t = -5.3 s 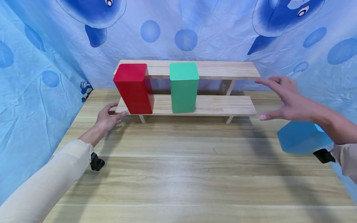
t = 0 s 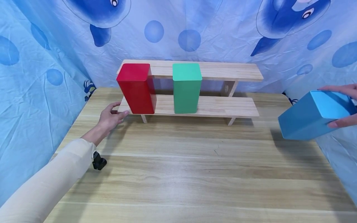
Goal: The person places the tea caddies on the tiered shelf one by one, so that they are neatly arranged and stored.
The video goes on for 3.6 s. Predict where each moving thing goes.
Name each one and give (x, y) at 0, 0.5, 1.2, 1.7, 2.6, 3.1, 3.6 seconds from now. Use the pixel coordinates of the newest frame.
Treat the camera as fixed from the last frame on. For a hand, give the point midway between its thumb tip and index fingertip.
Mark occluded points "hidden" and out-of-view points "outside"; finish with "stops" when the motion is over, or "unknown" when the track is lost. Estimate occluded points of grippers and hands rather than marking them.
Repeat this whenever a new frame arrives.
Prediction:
blue tea caddy: (315, 115) (308, 105) (284, 97) (269, 93) (244, 89) (237, 90) hidden
right hand: (327, 104) (317, 92) (292, 85) (275, 79) (248, 74) (236, 74) unknown

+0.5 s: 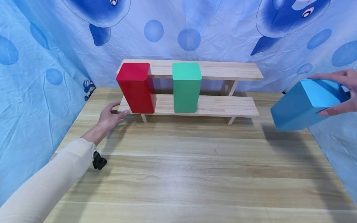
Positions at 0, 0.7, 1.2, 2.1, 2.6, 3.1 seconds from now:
blue tea caddy: (307, 105) (284, 96) (269, 92) (244, 89) (237, 89) hidden
right hand: (317, 92) (292, 84) (275, 78) (247, 73) (236, 73) unknown

